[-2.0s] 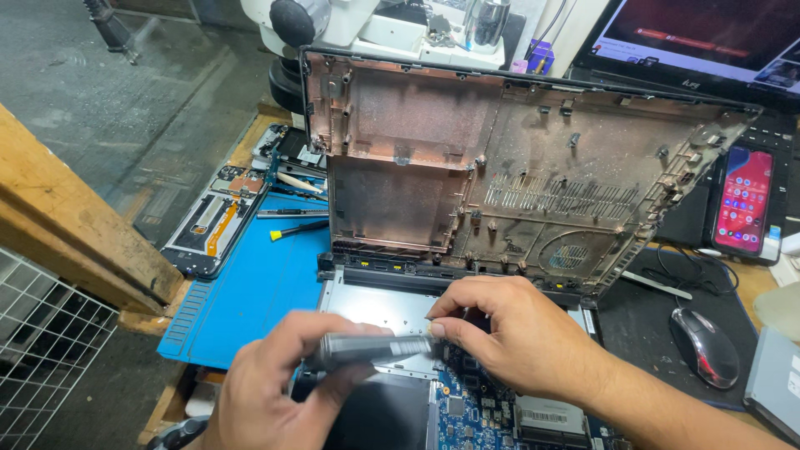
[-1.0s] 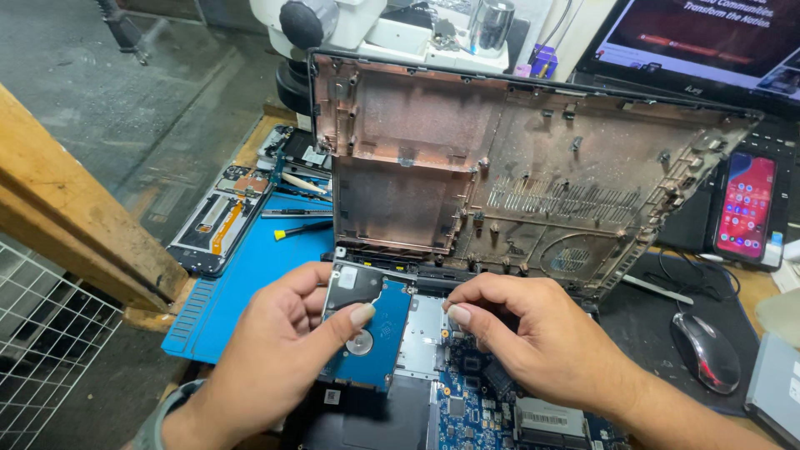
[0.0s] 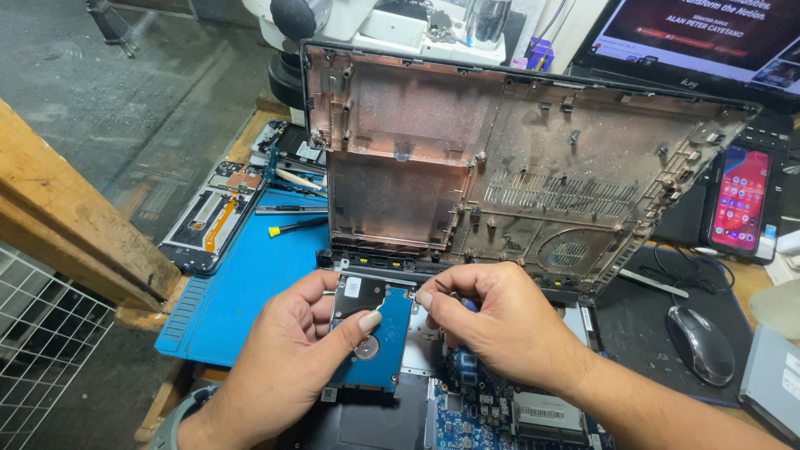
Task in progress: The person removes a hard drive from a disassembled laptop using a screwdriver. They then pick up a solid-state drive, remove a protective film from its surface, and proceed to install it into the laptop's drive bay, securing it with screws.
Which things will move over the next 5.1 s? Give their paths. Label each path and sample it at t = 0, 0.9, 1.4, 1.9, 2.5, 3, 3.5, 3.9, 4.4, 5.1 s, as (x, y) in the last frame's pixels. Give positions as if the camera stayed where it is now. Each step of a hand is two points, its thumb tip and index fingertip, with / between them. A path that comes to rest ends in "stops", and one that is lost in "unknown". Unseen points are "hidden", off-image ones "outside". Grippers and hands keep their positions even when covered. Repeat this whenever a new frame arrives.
hard drive with blue circuit board: (371, 335) (351, 324) (356, 316) (355, 316) (355, 318) (366, 314) (365, 305) (361, 306) (362, 302) (364, 292)
black metal drive caddy: (375, 331) (354, 320) (359, 312) (359, 313) (357, 313) (369, 310) (367, 303) (364, 303) (364, 300) (366, 290)
blue screwdriver with yellow cap: (465, 363) (448, 328) (458, 364) (425, 373) (432, 374) (439, 367) (443, 349) (468, 351) (475, 345) (466, 340)
left hand: (371, 320)/(377, 292) (343, 290)/(363, 265) (351, 288)/(362, 250) (351, 289)/(357, 252) (360, 308)/(342, 245) (372, 296)/(360, 246) (370, 288)/(356, 237) (365, 289)/(354, 241) (367, 287)/(353, 241) (370, 278)/(356, 233)
right hand: (425, 298)/(419, 313) (423, 329)/(425, 318) (457, 390)/(440, 337) (451, 407)/(435, 372) (452, 376)/(441, 395) (467, 379)/(454, 351) (451, 349)/(449, 348) (455, 368)/(449, 335) (451, 346)/(444, 330) (449, 363)/(437, 320)

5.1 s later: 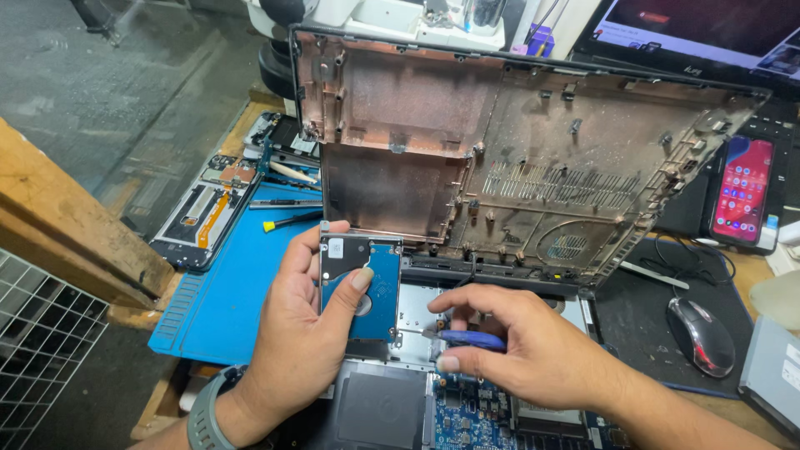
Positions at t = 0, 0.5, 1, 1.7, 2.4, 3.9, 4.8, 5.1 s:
hard drive with blue circuit board: (360, 290) (368, 289) (369, 289) (329, 298) (312, 316) (440, 364) (427, 376) (418, 369)
black metal drive caddy: (362, 288) (367, 288) (368, 288) (337, 292) (335, 306) (443, 352) (443, 360) (449, 352)
blue screwdriver with yellow cap: (465, 337) (465, 338) (463, 336) (480, 321) hidden (541, 354) (542, 356) (534, 365)
left hand: (366, 276)/(352, 229) (370, 275)/(355, 228) (371, 276)/(356, 229) (338, 279)/(323, 231) (337, 291)/(328, 243) (417, 333)/(432, 299) (442, 360)/(427, 290) (464, 410)/(415, 270)
right hand: (448, 361)/(435, 317) (443, 359)/(435, 322) (446, 350)/(440, 329) (452, 326)/(437, 310) (421, 336)/(425, 321) (489, 369)/(478, 363) (485, 357)/(469, 349) (474, 373)/(461, 359)

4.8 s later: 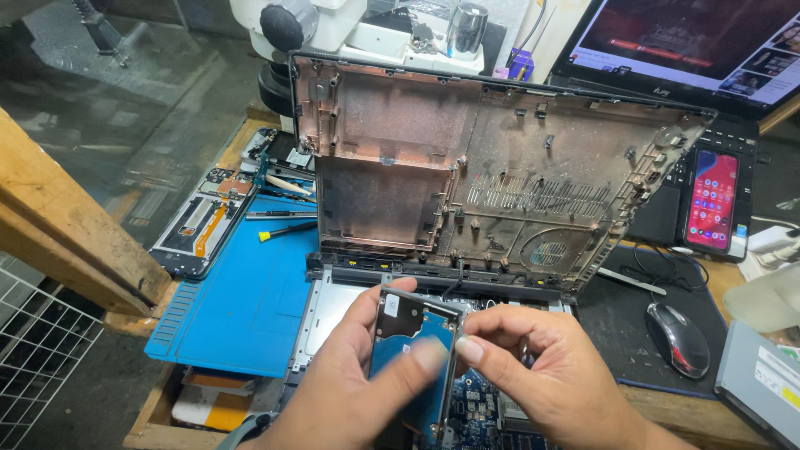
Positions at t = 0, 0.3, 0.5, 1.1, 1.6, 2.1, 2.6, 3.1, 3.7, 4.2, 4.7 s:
hard drive with blue circuit board: (412, 363) (403, 351) (398, 349) (394, 356) (371, 355) (231, 342) (264, 277) (254, 303) stops
black metal drive caddy: (431, 356) (436, 348) (437, 351) (434, 355) (428, 355) (463, 357) (510, 397) (513, 420) (494, 423) (429, 414) (428, 420)
blue screwdriver with yellow cap: (524, 351) (517, 359) (519, 352) (523, 338) (513, 346) (566, 329) (627, 387) (633, 426) (620, 436) hidden hidden
left hand: (429, 354)/(417, 291) (449, 400)/(405, 272) (440, 392)/(408, 273) (432, 371)/(426, 289) (367, 338)/(388, 281) (230, 355)/(248, 249) (279, 293)/(244, 232) (286, 286)/(246, 231) (417, 417)/(466, 407) (384, 394)/(421, 387) (385, 410)/(415, 394)
right hand: (470, 354)/(456, 347) (460, 368)/(449, 356) (461, 357)/(454, 352) (465, 340)/(458, 344) (470, 327)/(464, 335) (515, 330)/(510, 338) (566, 382)/(558, 385) (571, 425)/(555, 418) (560, 439)/(543, 420) (602, 241)/(601, 225) (532, 200)/(526, 194)

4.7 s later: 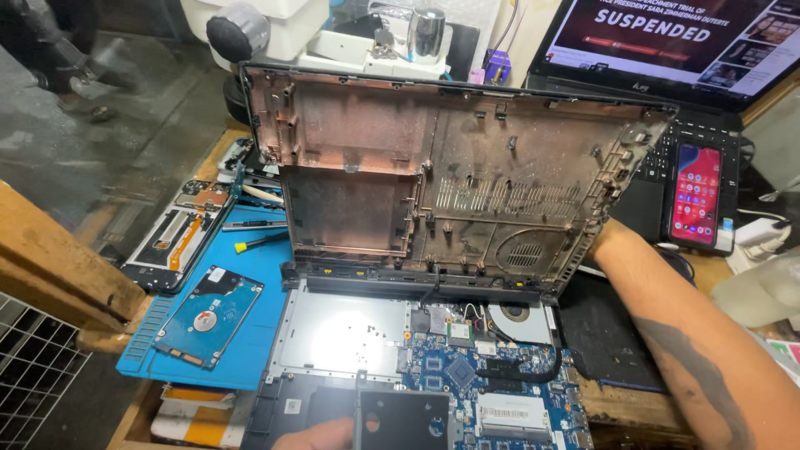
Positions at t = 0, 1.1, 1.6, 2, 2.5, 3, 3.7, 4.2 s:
black metal drive caddy: (404, 421) (410, 421) (426, 410) (426, 404) (431, 400) (438, 404) (438, 408) (443, 412)
blue screwdriver with yellow cap: hidden hidden (710, 391) (708, 401) (705, 415) (702, 431) (672, 393) (649, 363)
black and silver solid-state drive: hidden (669, 170) outside (644, 418) (640, 386) (646, 386) (666, 410) (477, 442)
left hand: (357, 413)/(393, 394) (382, 427)/(404, 391) (406, 432)/(418, 391) (407, 429)/(416, 385) (413, 414)/(417, 372) (415, 426)/(433, 379) (414, 429)/(431, 383) (420, 436)/(441, 392)
right hand: (514, 193)/(509, 187) (660, 201)/(674, 166) outside/(769, 258) (585, 425)/(662, 359) (561, 414)/(677, 297) (610, 393)/(698, 305) (683, 380)/(687, 357) outside/(497, 404)

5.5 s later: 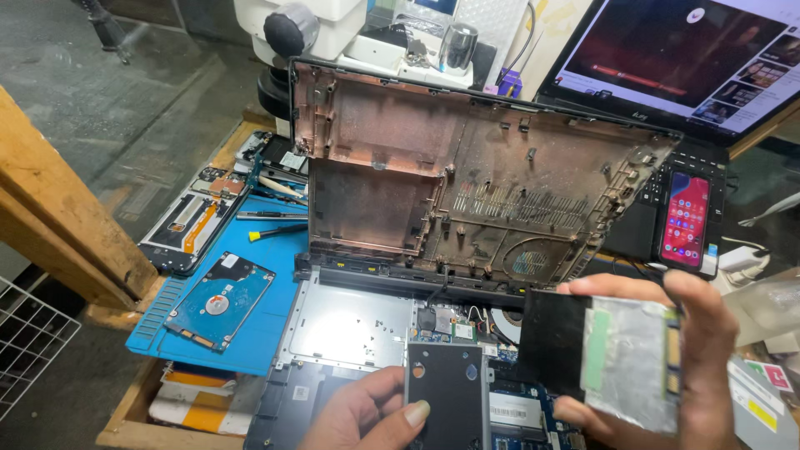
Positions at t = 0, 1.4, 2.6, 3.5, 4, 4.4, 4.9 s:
black metal drive caddy: (446, 395) (444, 366) (472, 404) (485, 402) (483, 401) (483, 404) (466, 386)
black and silver solid-state drive: (600, 356) (471, 394) (478, 417) (486, 413) (484, 411) (483, 414) (465, 404)
left hand: (416, 407)/(436, 374) (428, 395)/(440, 352) (462, 437)/(477, 397) outside/(497, 403) outside/(500, 405) outside/(498, 402) (460, 425)/(458, 363)
right hand: (548, 395)/(629, 282) (494, 424)/(511, 379) (499, 447)/(489, 433) (501, 437)/(497, 426) (497, 438)/(491, 419) (497, 439)/(493, 417) (503, 433)/(496, 392)

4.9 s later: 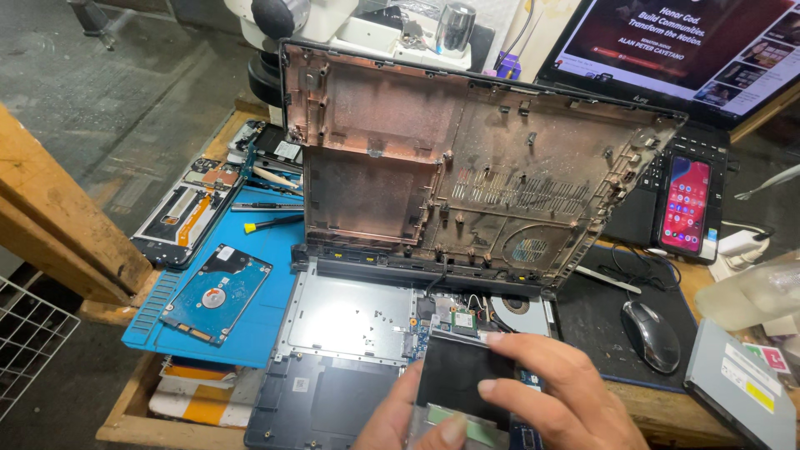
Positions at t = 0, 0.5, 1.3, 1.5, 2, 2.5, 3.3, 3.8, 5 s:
black metal drive caddy: (465, 375) (464, 393) (473, 402) (474, 407) (486, 417) (492, 421) (499, 387) (502, 391) (473, 396)
blue screwdriver with yellow cap: hidden hidden hidden (589, 361) (598, 385) hidden hidden hidden (616, 387)
black and silver solid-state drive: (464, 392) (456, 397) (464, 409) (465, 414) (475, 424) (481, 428) (482, 390) (483, 391) (475, 414)
left hand: (459, 413)/(457, 352) (438, 398)/(467, 360) (449, 417)/(466, 359) (445, 415)/(470, 365) (441, 419)/(469, 391) (415, 422)/(479, 402) (484, 436)/(488, 353) (484, 418)/(480, 352) (475, 416)/(457, 351)
right hand: (502, 421)/(495, 381) (500, 449)/(493, 421) (507, 432)/(529, 405) (533, 448)/(531, 427) (556, 445)/(564, 446) outside/(535, 436) (514, 401)/(516, 325) (505, 407)/(529, 339) (530, 418)/(533, 398)

